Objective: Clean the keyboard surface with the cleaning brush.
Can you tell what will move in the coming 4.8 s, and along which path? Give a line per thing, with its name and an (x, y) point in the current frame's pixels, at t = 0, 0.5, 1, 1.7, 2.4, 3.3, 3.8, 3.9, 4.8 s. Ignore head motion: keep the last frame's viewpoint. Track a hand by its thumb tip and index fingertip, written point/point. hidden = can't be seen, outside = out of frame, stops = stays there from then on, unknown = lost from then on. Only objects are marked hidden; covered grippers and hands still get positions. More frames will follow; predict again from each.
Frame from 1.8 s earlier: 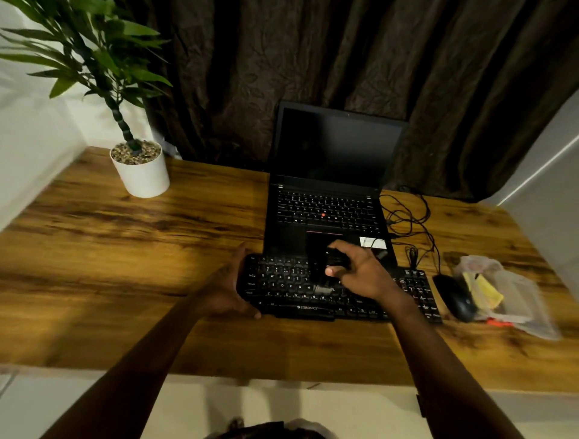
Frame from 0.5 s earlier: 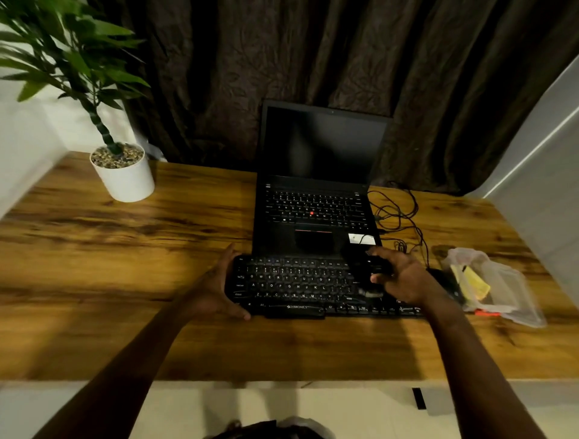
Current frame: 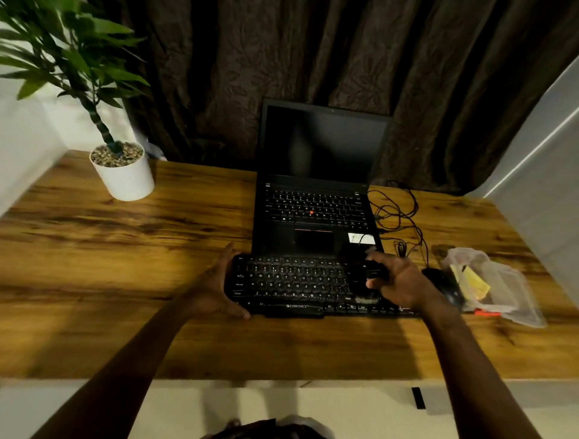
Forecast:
small black cleaning brush: (370, 279) (353, 278) (337, 278) (305, 277) (274, 277) (255, 276) (240, 276) (235, 275) (248, 276)
left hand: (249, 319)/(235, 257) (248, 321)/(230, 255) (251, 323)/(233, 244) (252, 320)/(232, 241) (251, 321)/(232, 241) (249, 320)/(239, 244) (253, 316)/(233, 240) stops
right hand: (368, 285)/(360, 262) (352, 286)/(345, 262) (337, 284)/(328, 267) (302, 284)/(292, 263) (273, 283)/(265, 264) (251, 281)/(245, 261) (237, 281)/(231, 257) (232, 280)/(226, 257) (246, 283)/(239, 263)

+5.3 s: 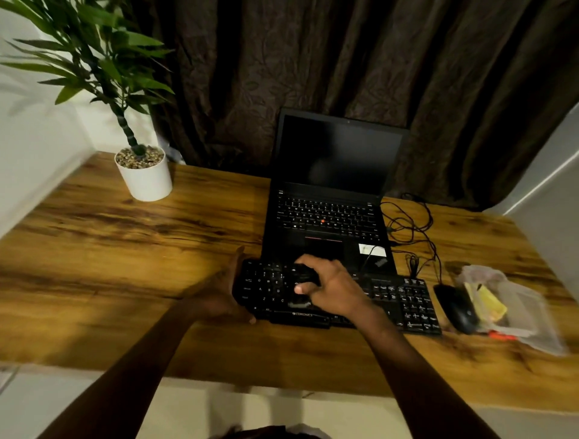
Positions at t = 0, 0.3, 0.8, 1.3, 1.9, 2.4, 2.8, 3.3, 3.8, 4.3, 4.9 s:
small black cleaning brush: (302, 285) (334, 287) (346, 286) (357, 289) (371, 292) (373, 295) (367, 294) (381, 302) (375, 303) (373, 301) (370, 303)
left hand: (258, 326)/(242, 245) (258, 327)/(243, 246) (265, 331)/(248, 266) (271, 324)/(254, 287) (261, 320)/(244, 289) (256, 318)/(236, 288) stops
right hand: (297, 288)/(292, 272) (332, 292)/(325, 276) (342, 288)/(338, 264) (354, 291)/(347, 267) (371, 297)/(363, 277) (375, 305)/(368, 282) (368, 302)/(365, 280) (382, 312)/(378, 290) (375, 311)/(369, 287) (370, 310)/(367, 283) (367, 312)/(364, 284)

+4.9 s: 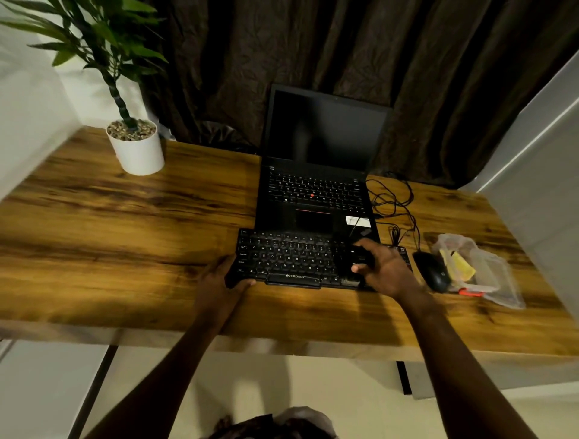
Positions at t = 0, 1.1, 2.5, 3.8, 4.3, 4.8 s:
small black cleaning brush: (356, 263) (310, 259) (244, 254) (343, 263) (379, 267) (400, 265)
left hand: (252, 279)/(232, 255) (254, 277)/(235, 256) (254, 282)/(221, 243) (251, 278)/(237, 253) (283, 292)/(276, 264) (353, 306)/(347, 286)
right hand: (353, 271)/(350, 246) (307, 270)/(300, 245) (242, 256)/(237, 236) (339, 268)/(337, 246) (375, 273)/(374, 249) (396, 269)/(392, 245)

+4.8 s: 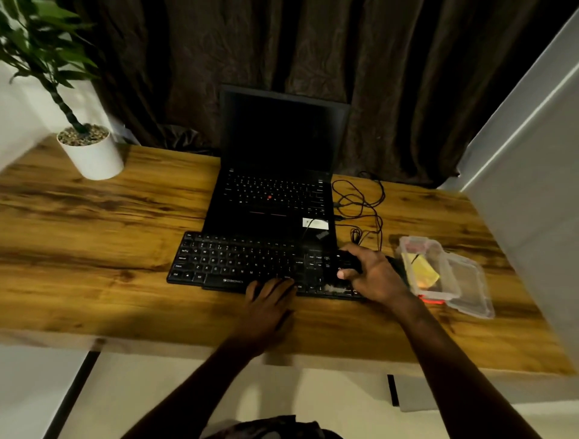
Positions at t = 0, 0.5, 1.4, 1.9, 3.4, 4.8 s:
small black cleaning brush: (342, 270) (343, 269) (331, 258) (321, 242) (364, 239) (364, 242)
right hand: (336, 275)/(335, 248) (338, 275)/(333, 251) (329, 260)/(329, 237) (321, 247)/(318, 227) (365, 244)/(359, 225) (367, 248)/(360, 232)

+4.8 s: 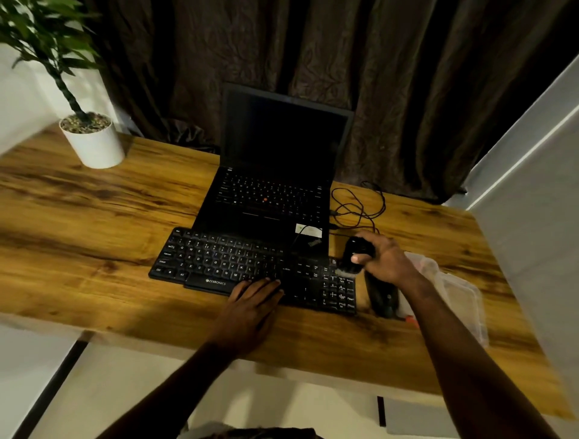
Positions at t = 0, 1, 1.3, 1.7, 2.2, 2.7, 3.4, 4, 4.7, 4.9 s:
small black cleaning brush: (355, 254) (350, 259) (343, 260) (361, 262) (355, 262) (364, 267) (343, 268) (335, 267) (359, 273) (351, 270)
right hand: (357, 261)/(351, 243) (349, 265)/(345, 248) (340, 266)/(337, 245) (357, 269)/(353, 248) (354, 269)/(349, 248) (361, 275)/(356, 251) (341, 271)/(339, 250) (336, 271)/(333, 253) (360, 280)/(355, 258) (349, 276)/(346, 255)

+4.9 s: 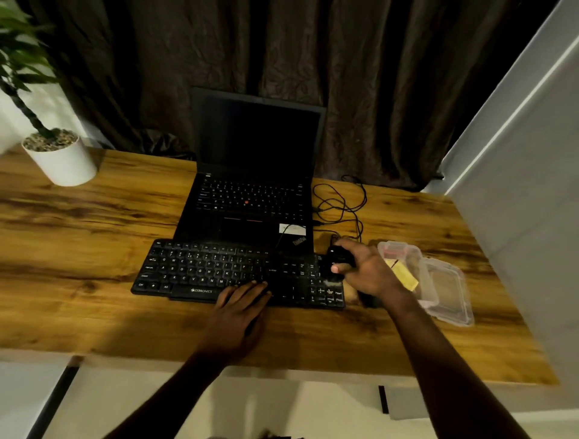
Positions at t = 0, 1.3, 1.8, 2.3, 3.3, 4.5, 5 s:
small black cleaning brush: (336, 264) (335, 269) (331, 271) (332, 270) (338, 272) (351, 276) (337, 270)
right hand: (334, 270)/(330, 250) (333, 274)/(330, 252) (330, 275)/(326, 256) (330, 276)/(326, 256) (338, 277)/(332, 257) (348, 284)/(346, 261) (336, 272)/(334, 252)

